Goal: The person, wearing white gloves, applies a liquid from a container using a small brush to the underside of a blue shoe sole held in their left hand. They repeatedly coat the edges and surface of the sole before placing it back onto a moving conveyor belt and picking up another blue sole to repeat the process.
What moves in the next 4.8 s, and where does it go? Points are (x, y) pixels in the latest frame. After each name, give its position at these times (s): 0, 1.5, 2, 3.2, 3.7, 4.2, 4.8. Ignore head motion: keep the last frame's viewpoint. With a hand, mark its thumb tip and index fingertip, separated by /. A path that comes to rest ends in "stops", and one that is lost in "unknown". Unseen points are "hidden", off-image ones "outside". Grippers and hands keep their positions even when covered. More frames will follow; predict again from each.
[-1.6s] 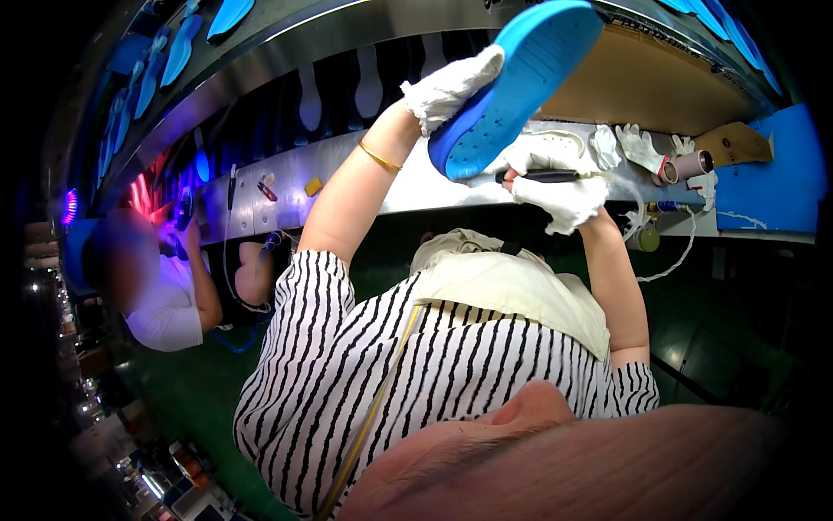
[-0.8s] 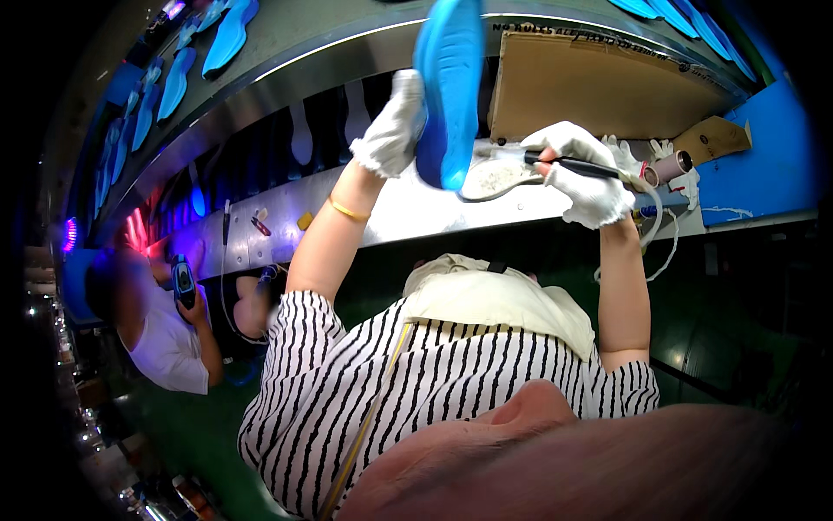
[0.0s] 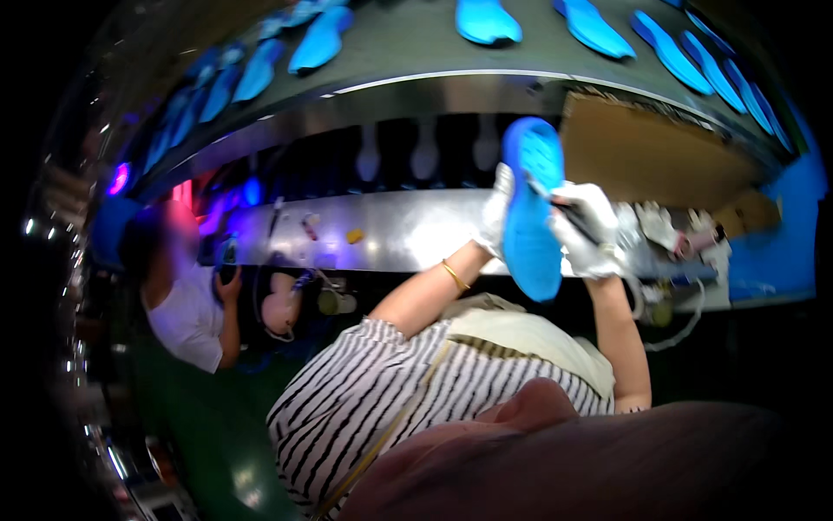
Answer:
black-handled brush with feed tube: (573, 218) (564, 242) (584, 249) (662, 209) (625, 234) (567, 221) (630, 217)
blue shoe sole: (532, 208) (533, 118) (553, 132) (581, 207) (572, 177) (552, 154) (424, 17)
left hand: (498, 164)/(551, 179) (477, 128)/(549, 121) (494, 113)/(568, 130) (565, 159)/(590, 191) (539, 147)/(573, 167) (505, 128)/(563, 146) (435, 40)/(456, 30)
right hand: (557, 219)/(562, 203) (552, 238)/(554, 231) (564, 253)/(567, 241) (637, 205)/(639, 196) (616, 231)/(615, 225) (570, 207)/(568, 202) (611, 214)/(621, 205)

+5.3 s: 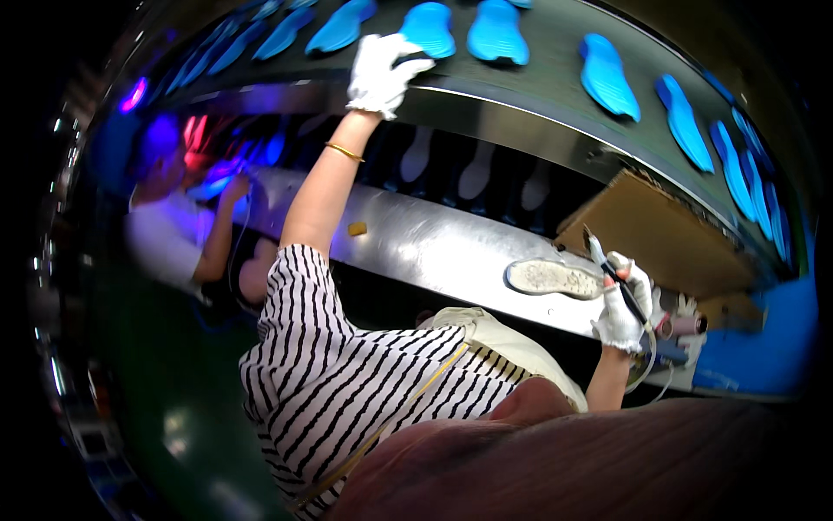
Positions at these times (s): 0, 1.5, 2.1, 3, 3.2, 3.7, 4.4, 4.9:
black-handled brush with feed tube: (617, 280) (586, 288) (571, 319) (573, 313) (582, 314) (578, 298) (615, 301) (591, 292)
blue shoe sole: (427, 29) (580, 282) (566, 275) (619, 265) (618, 269) (592, 264) (574, 261) (582, 305)
left hand: (419, 60)/(417, 46) (533, 202)/(573, 225) (516, 228)/(556, 254) (522, 194)/(597, 205) (566, 196)/(601, 215) (587, 198)/(587, 208) (497, 156)/(558, 191) (541, 232)/(579, 254)
right hand: (606, 280)/(620, 273) (564, 287)/(577, 273) (553, 315)/(559, 310) (553, 315)/(558, 307) (563, 315)/(568, 309) (561, 302)/(567, 297) (602, 299)/(611, 291) (583, 284)/(594, 274)

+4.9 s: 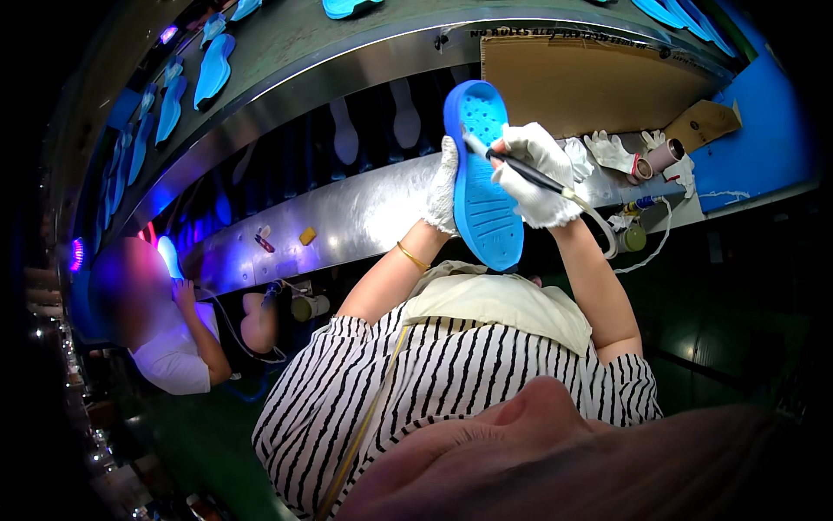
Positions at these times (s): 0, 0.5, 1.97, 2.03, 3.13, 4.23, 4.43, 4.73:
black-handled brush with feed tube: (515, 164) (500, 189) (518, 194) (524, 187) (533, 183) (532, 201) (591, 93) (527, 186)
blue shoe sole: (483, 176) (460, 149) (457, 86) (459, 85) (527, 143) (497, 114) (507, 132) (475, 121)
left hand: (436, 139)/(492, 138) (408, 122)/(471, 112) (398, 96)/(475, 77) (399, 95)/(479, 78) (506, 107)/(521, 123) (453, 107)/(517, 114) (456, 116)/(520, 126) (421, 115)/(487, 116)
right hand: (503, 161)/(506, 145) (492, 192)/(489, 177) (500, 199)/(499, 192) (507, 190)/(505, 183) (520, 197)/(518, 190) (509, 192)/(510, 182) (568, 97)/(573, 87) (518, 176)/(516, 170)

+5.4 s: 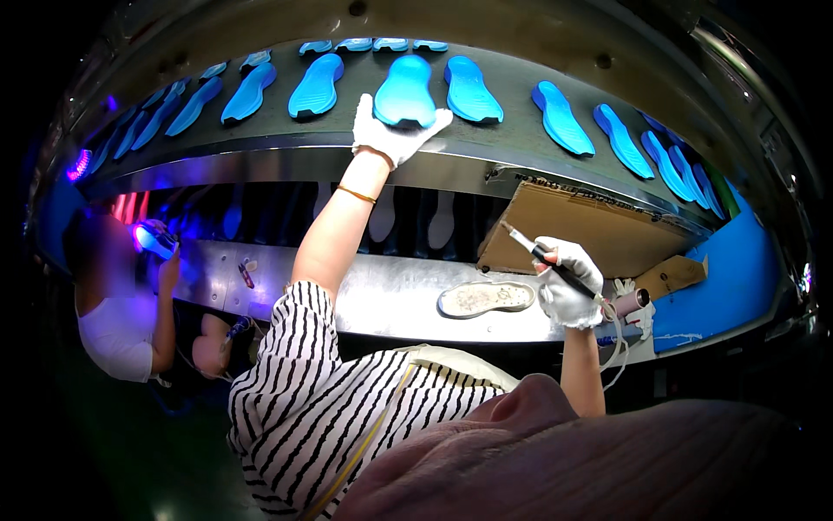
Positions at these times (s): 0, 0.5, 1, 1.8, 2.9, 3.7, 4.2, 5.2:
black-handled brush with feed tube: (554, 266) (540, 283) (544, 290) (533, 272) (527, 319) (505, 312) (517, 311) (543, 300)
blue shoe sole: (405, 91) (476, 126) stops
blue shoe sole: (315, 86) (321, 84) (268, 149) (496, 298) (479, 265) (488, 226) (493, 257) (462, 275)
left hand: (422, 109)/(440, 105) (306, 124)/(312, 99) (181, 110)/(205, 130) (451, 236)/(500, 238) (432, 245)/(502, 262) (436, 224)/(507, 226) (499, 227)/(499, 236) (441, 235)/(480, 252)
right hand: (540, 265)/(548, 258) (525, 285)/(533, 275) (531, 289)/(539, 277) (516, 267)/(527, 254) (502, 317)/(508, 314) (485, 321)/(489, 313) (501, 323)/(505, 315) (530, 293)/(538, 284)

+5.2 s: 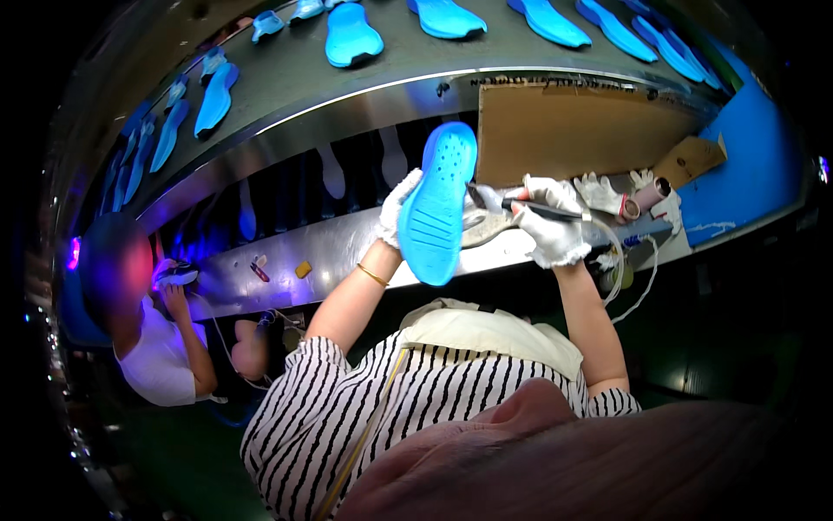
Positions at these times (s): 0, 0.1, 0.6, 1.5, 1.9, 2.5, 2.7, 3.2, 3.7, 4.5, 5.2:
black-handled brush with feed tube: (534, 208) (541, 186) (501, 235) (522, 225) (502, 241) (515, 231) (503, 243) (542, 230) (508, 256) (580, 141) (534, 210)
blue shoe sole: (437, 203) (466, 215) (466, 201) (466, 137) (458, 124) (499, 144) (511, 165) (507, 198) (484, 154) (493, 192) (421, 125)
left hand: (408, 168)/(455, 173) (448, 187)/(489, 191) (423, 163)/(479, 161) (408, 156)/(482, 141) (395, 144)/(470, 125) (439, 130)/(490, 144) (473, 143)/(496, 159) (496, 165)/(511, 186) (443, 148)/(500, 156) (443, 180)/(505, 191) (336, 132)/(405, 119)
right hand: (518, 204)/(523, 192) (523, 184)/(530, 175) (484, 239)/(483, 226) (499, 219)/(502, 214) (488, 243)/(485, 235) (502, 241)/(505, 227) (486, 251)/(483, 244) (529, 247)/(529, 238) (485, 257)/(486, 249) (550, 145)/(554, 136) (511, 211)/(512, 206)

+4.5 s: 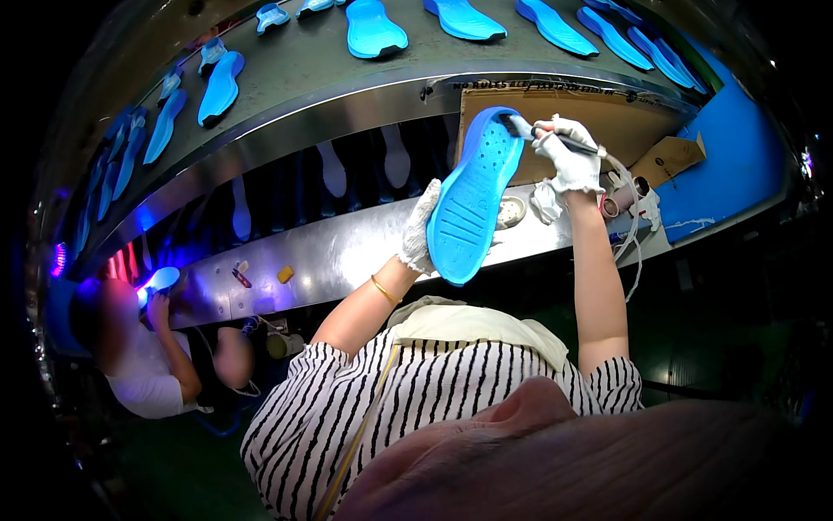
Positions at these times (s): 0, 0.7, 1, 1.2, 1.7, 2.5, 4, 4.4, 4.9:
black-handled brush with feed tube: (560, 139) (520, 203) (504, 190) (519, 196) (496, 196) (502, 204) (502, 243) (486, 244) (483, 241)
blue shoe sole: (474, 195) (401, 132) (304, 55) stops
blue shoe sole: (220, 89) (220, 89) (220, 89) (220, 89) (215, 95) (408, 240) (441, 208) (401, 166) (427, 149)
left hand: (430, 178)/(489, 189) (328, 130)/(393, 120) (309, 67)/(320, 58) (300, 93)/(301, 73) (230, 119)/(221, 113) (345, 179)/(408, 174) (396, 195)/(465, 196) (343, 183)/(437, 144) (364, 161)/(458, 138)
right hand: (531, 144)/(536, 135) (497, 205)/(498, 199) (492, 198)/(493, 189) (500, 198)/(504, 188) (482, 202)/(486, 190) (484, 206)/(488, 194) (478, 252)/(482, 242) (466, 248)/(470, 239) (474, 243)/(476, 238)

